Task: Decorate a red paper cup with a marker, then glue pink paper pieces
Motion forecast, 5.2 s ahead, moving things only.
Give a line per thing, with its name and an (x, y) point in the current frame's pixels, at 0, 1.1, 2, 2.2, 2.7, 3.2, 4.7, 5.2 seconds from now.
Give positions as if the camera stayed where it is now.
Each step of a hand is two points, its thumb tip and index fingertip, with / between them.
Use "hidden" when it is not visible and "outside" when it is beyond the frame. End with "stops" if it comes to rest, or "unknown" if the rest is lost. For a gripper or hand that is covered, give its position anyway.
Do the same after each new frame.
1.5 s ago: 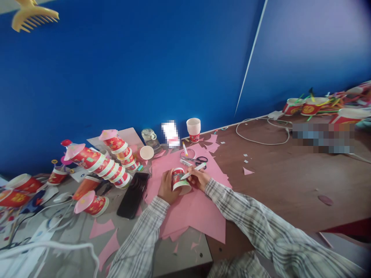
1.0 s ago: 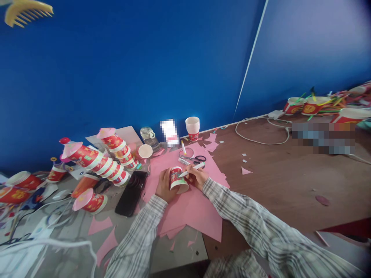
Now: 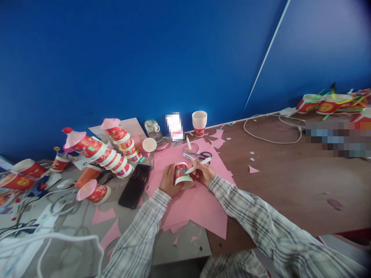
left hand: (183, 180)/(176, 163) (182, 180)/(176, 163) (184, 181)/(170, 162) stops

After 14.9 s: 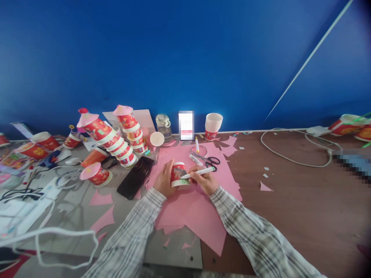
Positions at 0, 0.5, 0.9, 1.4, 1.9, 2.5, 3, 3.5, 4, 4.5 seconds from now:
white marker with green tip: (197, 173) (199, 173) (199, 175) (201, 171) (201, 171) (201, 173) (201, 177) (201, 175) (200, 181) (201, 178)
left hand: (182, 181)/(173, 160) (183, 182)/(173, 161) (183, 181)/(174, 160) (187, 185)/(177, 161) (186, 185)/(177, 162) (186, 184)/(178, 162) stops
right hand: (192, 173)/(189, 174) (192, 174)/(190, 175) (193, 174)/(191, 176) (195, 171)/(193, 173) (196, 171)/(193, 172) (193, 174)/(191, 175) (192, 178)/(190, 178) (192, 176)/(190, 176) (191, 182)/(190, 184) (193, 180)/(191, 181)

